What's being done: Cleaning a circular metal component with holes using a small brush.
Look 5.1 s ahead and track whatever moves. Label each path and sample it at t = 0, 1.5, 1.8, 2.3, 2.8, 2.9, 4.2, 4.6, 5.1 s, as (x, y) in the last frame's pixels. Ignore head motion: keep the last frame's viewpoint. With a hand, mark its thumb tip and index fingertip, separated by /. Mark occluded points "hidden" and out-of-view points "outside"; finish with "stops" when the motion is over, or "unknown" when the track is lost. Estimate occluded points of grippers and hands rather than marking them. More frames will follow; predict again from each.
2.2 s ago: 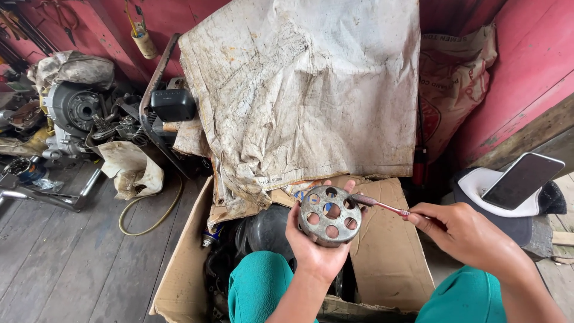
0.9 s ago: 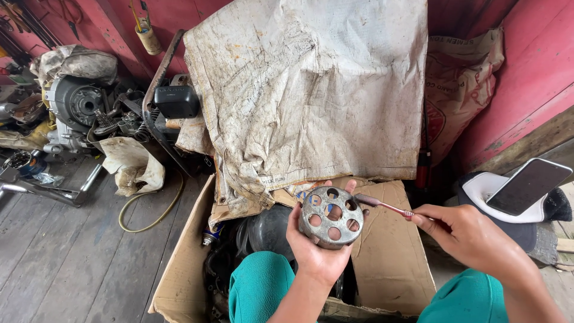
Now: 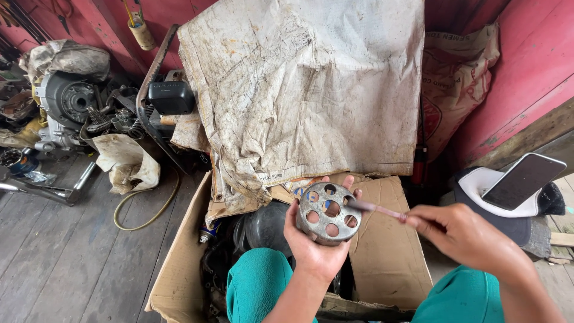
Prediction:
red toothbrush: (397, 215) (393, 222) (392, 232) (397, 213) (398, 217) (399, 214) (399, 214) (397, 234) (386, 297)
right hand: (409, 225)/(405, 229) (404, 229)/(403, 237) (404, 240)/(396, 242) (409, 221)/(401, 221) (410, 224)/(403, 227) (411, 224)/(402, 225) (410, 224)/(403, 224) (409, 242)/(400, 242) (449, 298)/(367, 322)

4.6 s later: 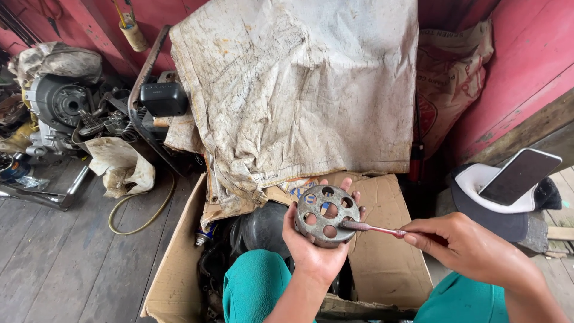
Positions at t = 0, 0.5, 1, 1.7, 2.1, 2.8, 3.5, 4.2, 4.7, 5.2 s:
red toothbrush: (394, 232) (383, 299) (393, 259) (399, 236) (400, 231) (393, 238) (390, 239) (396, 219) (395, 219) (385, 238)
right hand: (406, 241)/(397, 240) (446, 301)/outside outside (414, 247)/(408, 243) (412, 244)/(403, 238) (403, 249)/(393, 250) (397, 251)/(396, 251) (408, 228)/(406, 233) (408, 227)/(410, 234) (396, 245)/(399, 255)

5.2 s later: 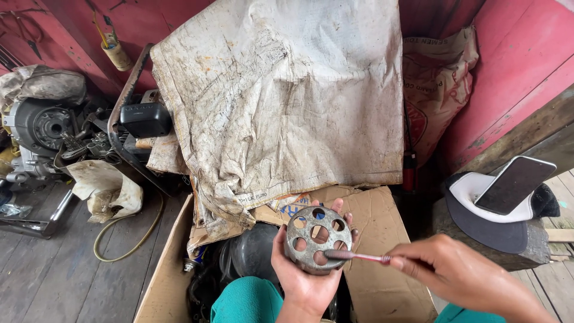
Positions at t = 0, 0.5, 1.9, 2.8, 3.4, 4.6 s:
red toothbrush: (379, 259) (381, 246) (385, 237) (380, 248) (382, 248) (373, 252)
right hand: (390, 267)/(395, 276) (391, 254)/(405, 266) (400, 245)/(396, 248) (391, 256)/(406, 268) (394, 257)/(386, 259) (385, 261)/(381, 264)

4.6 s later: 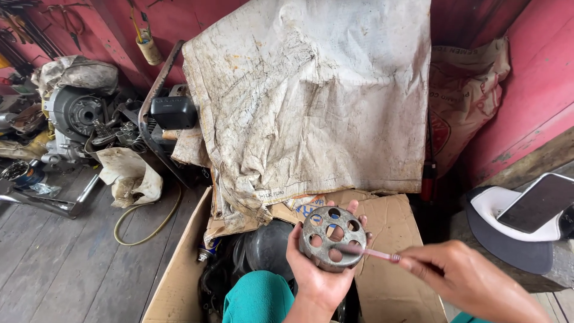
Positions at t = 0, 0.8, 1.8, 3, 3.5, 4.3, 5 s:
red toothbrush: (388, 257) (392, 236) (383, 259) (378, 272) (386, 247) (391, 236) (381, 255)
right hand: (400, 266)/(396, 270) (404, 247)/(402, 253) (390, 268)/(406, 282) (389, 281)/(391, 287) (396, 259)/(411, 272) (404, 247)/(400, 250) (393, 266)/(397, 277)

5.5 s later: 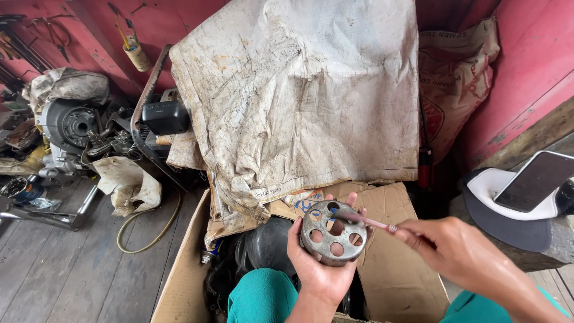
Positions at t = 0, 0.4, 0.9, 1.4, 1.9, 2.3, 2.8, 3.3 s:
red toothbrush: (387, 227) (377, 254) (382, 232) (385, 232) (377, 252) (390, 232) (381, 255) (388, 240)
right hand: (397, 238)/(395, 241) (388, 263)/(390, 271) (392, 243)/(407, 254) (396, 242)/(419, 252) (388, 262)/(415, 272) (400, 242)/(419, 254) (392, 266)/(413, 276) (400, 254)/(406, 261)

